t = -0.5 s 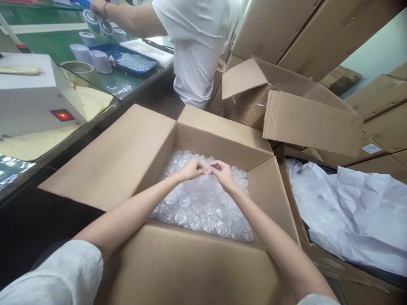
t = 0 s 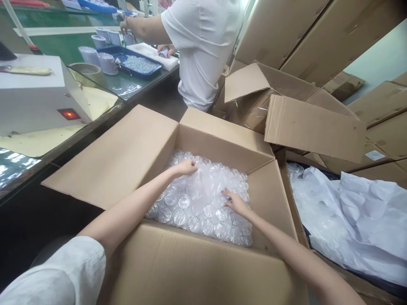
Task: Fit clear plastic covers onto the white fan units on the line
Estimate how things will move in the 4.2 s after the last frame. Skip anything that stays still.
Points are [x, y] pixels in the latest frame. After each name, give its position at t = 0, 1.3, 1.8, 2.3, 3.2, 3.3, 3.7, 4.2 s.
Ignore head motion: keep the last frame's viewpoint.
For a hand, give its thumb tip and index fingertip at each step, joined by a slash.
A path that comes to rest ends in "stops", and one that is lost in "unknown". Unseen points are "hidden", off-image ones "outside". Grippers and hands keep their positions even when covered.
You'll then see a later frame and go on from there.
bunch of clear plastic film covers: [205, 182] [198, 175] [208, 180] [217, 186] [213, 182] [213, 183] [215, 183] hidden
left hand: [200, 166]/[198, 164] [194, 161]/[192, 158] [193, 189]/[193, 184] unknown
right hand: [222, 194]/[222, 191] [213, 182]/[214, 182] [223, 172]/[224, 172] [240, 191]/[240, 186] [226, 182]/[227, 180] [230, 177]/[231, 177] [235, 186]/[237, 187] [225, 192]/[227, 191]

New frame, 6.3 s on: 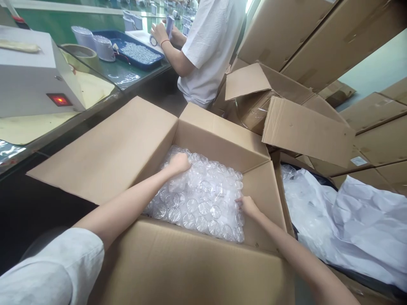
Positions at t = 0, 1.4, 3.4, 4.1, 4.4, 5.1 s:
bunch of clear plastic film covers: hidden [212, 183] [209, 181] [199, 177] [198, 177] [193, 174]
right hand: [233, 200]/[234, 199] [226, 175]/[228, 177] [227, 163]/[227, 164] [213, 160]/[213, 159] [210, 168]/[210, 168] [201, 164]/[201, 162]

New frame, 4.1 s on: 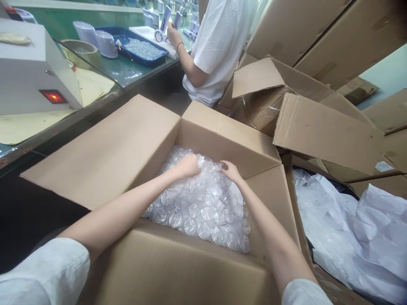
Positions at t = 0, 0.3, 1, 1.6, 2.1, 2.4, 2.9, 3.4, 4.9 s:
bunch of clear plastic film covers: [202, 180] [201, 181] [196, 177] [196, 177] [195, 176] [209, 179] [222, 194] [219, 171] [227, 201]
left hand: [200, 171]/[200, 170] [201, 173]/[196, 169] [194, 166]/[192, 164] [198, 170]/[194, 166] [196, 167]/[192, 163] [209, 172]/[212, 160] [228, 182]/[227, 183] [220, 157]/[222, 155] [234, 190]/[237, 188]
right hand: [217, 162]/[218, 161] [214, 171]/[215, 170] [205, 166]/[206, 163] [207, 167]/[208, 163] [208, 165]/[210, 165] [217, 160]/[219, 161] [235, 185]/[231, 183] unknown

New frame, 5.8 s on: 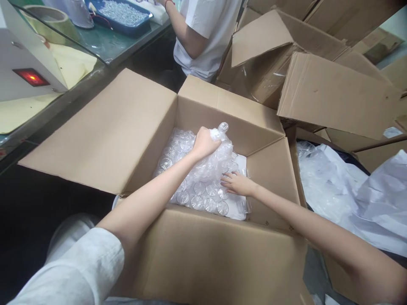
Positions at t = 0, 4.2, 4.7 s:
bunch of clear plastic film covers: [212, 159] hidden [199, 145]
right hand: [225, 191]/[220, 187] [190, 174]/[186, 162] [222, 187]/[216, 179]

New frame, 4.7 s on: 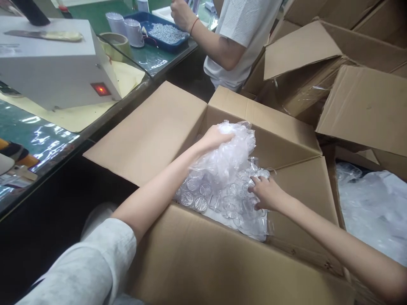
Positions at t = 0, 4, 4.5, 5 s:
bunch of clear plastic film covers: [226, 154] hidden [182, 270] [153, 243]

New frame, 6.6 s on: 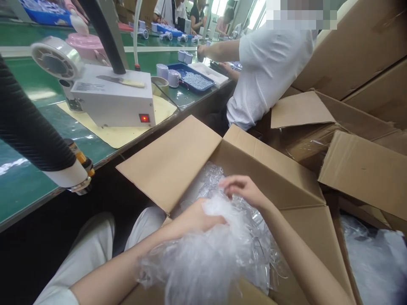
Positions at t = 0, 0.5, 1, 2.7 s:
bunch of clear plastic film covers: [207, 252] [192, 251] [195, 252] [190, 247]
left hand: [226, 225]/[222, 221] [201, 236]/[199, 227] [206, 235]/[204, 227] [199, 236]/[198, 215]
right hand: [223, 184]/[221, 187] [216, 170]/[217, 169] [218, 172]/[220, 174] [205, 164]/[207, 163]

